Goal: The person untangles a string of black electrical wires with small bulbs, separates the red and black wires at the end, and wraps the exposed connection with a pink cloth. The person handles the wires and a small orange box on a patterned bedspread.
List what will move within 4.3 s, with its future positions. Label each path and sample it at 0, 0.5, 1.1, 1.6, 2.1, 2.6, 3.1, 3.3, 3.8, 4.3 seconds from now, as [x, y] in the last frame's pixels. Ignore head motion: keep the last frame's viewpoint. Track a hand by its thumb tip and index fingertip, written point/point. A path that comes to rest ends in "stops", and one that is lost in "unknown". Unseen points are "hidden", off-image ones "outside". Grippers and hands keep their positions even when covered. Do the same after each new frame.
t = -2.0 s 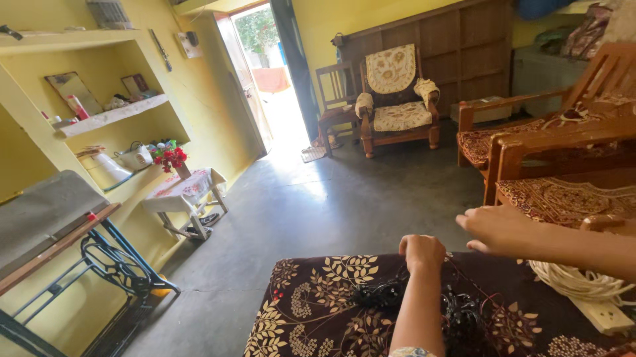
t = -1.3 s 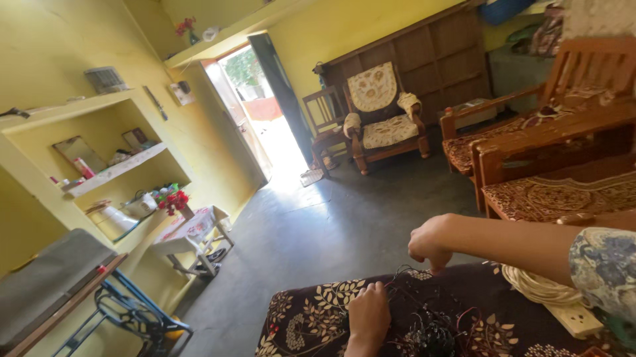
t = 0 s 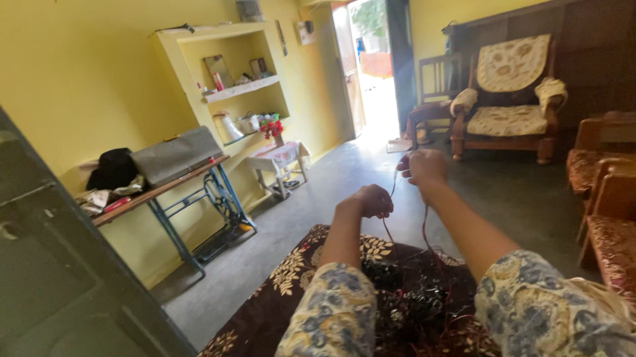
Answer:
tangled black string lights: [417, 296] [417, 296] [417, 296] [417, 296] [413, 314] [414, 324] [426, 308] [423, 295] [415, 257] [419, 252]
red and black wire with white plug: [417, 213] [411, 229] [441, 290] [440, 329] [429, 311] [435, 314] [441, 288] [450, 282] [450, 270] [450, 256]
left hand: [391, 210]/[391, 214] [379, 227]/[382, 225] [404, 255]/[407, 252] [402, 266]/[404, 266] [391, 290]/[391, 296] [392, 313]/[390, 317] [426, 295]/[439, 295] [422, 287]/[441, 286] [424, 222]/[422, 229] [443, 217]/[442, 215]
right hand: [411, 157]/[402, 163] [413, 217]/[426, 210] [457, 276]/[470, 285] [457, 325]/[454, 330] [409, 271]/[408, 271] [446, 319]/[441, 319] [436, 254]/[434, 259] [440, 221]/[435, 225] [461, 223]/[450, 239] [442, 256]/[437, 230]

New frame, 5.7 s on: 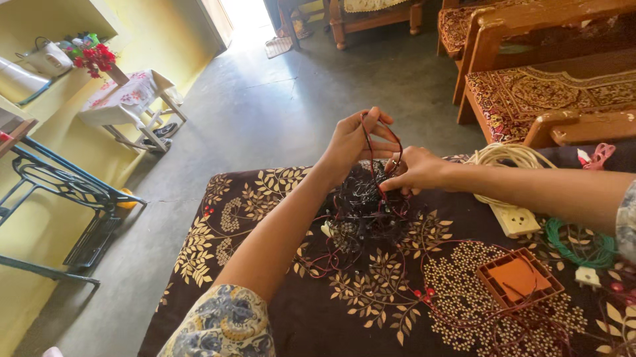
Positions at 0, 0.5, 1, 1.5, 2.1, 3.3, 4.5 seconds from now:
tangled black string lights: [358, 200] [369, 199] [384, 199] [374, 202] [375, 213] [374, 197] [373, 210]
red and black wire with white plug: [388, 188] [382, 199] [394, 214] [398, 225] [384, 223] [378, 201] [416, 216]
left hand: [373, 109]/[387, 123] [339, 125]/[348, 143] [366, 214]/[362, 218] [363, 219]/[363, 216] [392, 184]/[393, 196] [386, 211]/[371, 206] [391, 228]/[388, 208]
right hand: [383, 189]/[388, 177] [407, 170]/[402, 166] [454, 166]/[452, 159] [417, 208]/[416, 189] [399, 239]/[397, 228] [393, 180]/[387, 186] [439, 198]/[425, 206]

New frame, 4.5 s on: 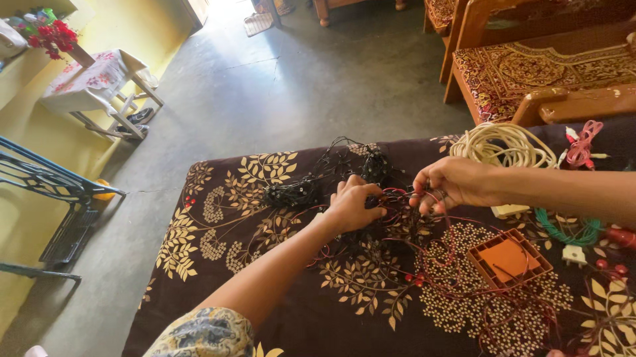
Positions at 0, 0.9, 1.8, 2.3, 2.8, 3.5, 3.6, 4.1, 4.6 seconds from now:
tangled black string lights: [363, 198] [364, 204] [351, 193] [353, 190] [364, 194] [374, 199] [372, 199] [370, 201] [361, 199]
red and black wire with white plug: [407, 203] [415, 216] [395, 193] [389, 185] [411, 191] [427, 191] [429, 192] [426, 178] [425, 195]
left hand: [382, 216]/[378, 195] [412, 215]/[383, 219] [370, 167]/[358, 170] [333, 155]/[334, 149] [397, 192]/[386, 163] [406, 232]/[407, 219] [398, 215]/[395, 207] [406, 200]/[403, 194] [382, 182]/[378, 177]
right hand: [431, 184]/[417, 192] [430, 204]/[428, 203] [411, 178]/[404, 183] [419, 172]/[414, 173] [431, 166]/[420, 169] [456, 137]/[448, 153] [460, 135]/[454, 151] [446, 117]/[443, 131] [430, 155]/[430, 160]

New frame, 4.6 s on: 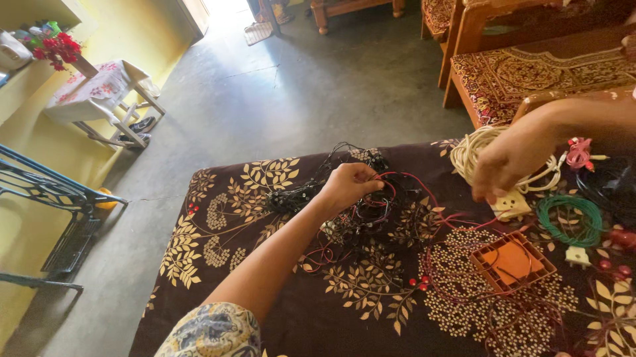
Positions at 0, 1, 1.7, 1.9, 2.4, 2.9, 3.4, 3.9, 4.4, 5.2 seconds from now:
tangled black string lights: [360, 203] [360, 196] [371, 202] [374, 203] [373, 199] [372, 185] [379, 192] stops
red and black wire with white plug: [422, 198] [423, 181] [429, 180] [433, 175] [427, 173] [429, 175] [431, 181] [426, 181] [427, 160] [431, 156]
left hand: [380, 186]/[377, 182] [356, 174]/[361, 178] [402, 155]/[419, 146] [414, 150]/[428, 136] [408, 173]/[398, 159] [338, 89]/[340, 104] [337, 119]/[310, 127] [371, 100]/[379, 97] [417, 88]/[344, 38] [394, 128]/[403, 137]
right hand: [427, 159]/[426, 164] [451, 143]/[449, 160] [425, 154]/[420, 166] [431, 136]/[424, 145] [439, 134]/[426, 134] [464, 161]/[454, 169] [453, 164]/[460, 173] [449, 158]/[441, 165] [442, 117]/[432, 119] [454, 118]/[453, 112]

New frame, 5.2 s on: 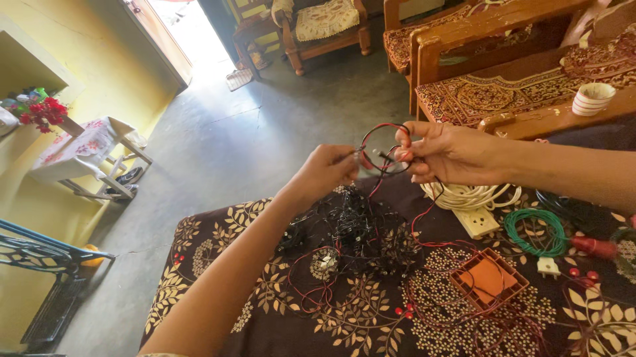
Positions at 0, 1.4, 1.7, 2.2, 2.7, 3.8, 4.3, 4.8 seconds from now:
tangled black string lights: [356, 220] [356, 221] [360, 232] [351, 219] [346, 218] [339, 239] [336, 238] [333, 235]
red and black wire with white plug: [393, 183] [404, 234] [403, 244] [399, 258] [384, 254] [406, 276] [401, 282] [377, 269]
left hand: [358, 160]/[369, 168] [358, 120]/[360, 111] [382, 164]/[388, 144] [385, 241]/[385, 242] [399, 261]/[388, 249] [263, 314]/[250, 302] [346, 289]/[314, 288] [343, 291]/[336, 281]
right hand: [407, 148]/[406, 143] [392, 217]/[382, 192] [399, 206]/[395, 217] [404, 219]/[405, 232] [396, 236]/[395, 270] [455, 256]/[441, 256] [445, 302]/[444, 300] [367, 297]/[346, 283]

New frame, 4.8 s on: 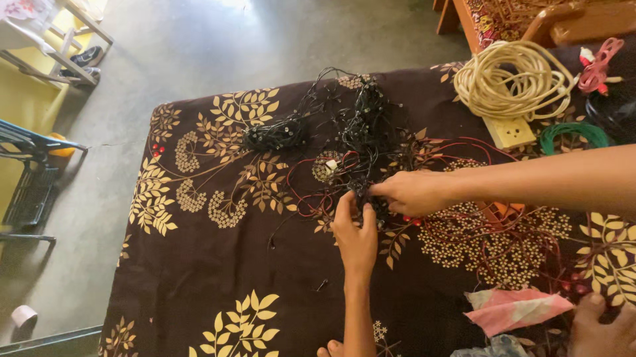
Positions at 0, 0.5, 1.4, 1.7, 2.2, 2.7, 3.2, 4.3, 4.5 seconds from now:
tangled black string lights: [360, 139] [353, 134] [358, 125] [351, 129] [357, 137] [342, 135] stops
red and black wire with white plug: [417, 178] [417, 178] [417, 178] [399, 182] [381, 188] [359, 186] [366, 196] [363, 208] [364, 204]
left hand: [365, 203]/[356, 192] [315, 193]/[310, 192] [364, 189]/[349, 182] [366, 197]/[355, 191] [353, 236]/[336, 230] [347, 205]/[337, 201] [337, 204]/[338, 211] [316, 171]/[313, 162] [347, 183]/[354, 169]
right hand: [390, 210]/[365, 194] [406, 170]/[369, 173] [370, 172]/[351, 146] [365, 181]/[346, 174] [365, 95]/[358, 93] [348, 204]/[345, 195] [354, 216]/[359, 214] [357, 228]/[355, 218] [357, 226]/[356, 217]

